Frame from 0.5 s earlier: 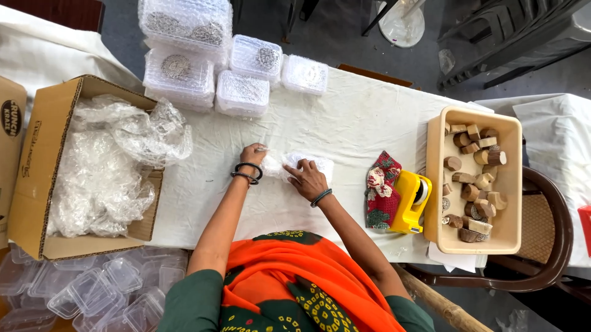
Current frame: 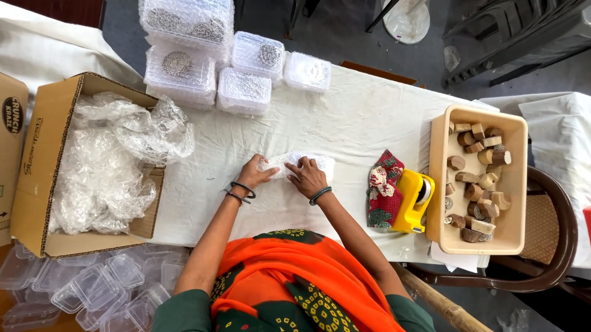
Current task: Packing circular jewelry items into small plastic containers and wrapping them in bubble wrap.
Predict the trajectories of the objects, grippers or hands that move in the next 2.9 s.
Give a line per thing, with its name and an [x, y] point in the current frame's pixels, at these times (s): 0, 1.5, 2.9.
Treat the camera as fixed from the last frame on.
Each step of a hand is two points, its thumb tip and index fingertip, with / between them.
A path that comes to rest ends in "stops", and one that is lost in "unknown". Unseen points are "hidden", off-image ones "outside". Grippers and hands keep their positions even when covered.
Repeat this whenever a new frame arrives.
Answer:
left hand: [272, 167]/[268, 163] [306, 187]/[305, 161] [311, 190]/[314, 159]
right hand: [288, 177]/[285, 164] [310, 167]/[311, 161] [324, 167]/[327, 162]

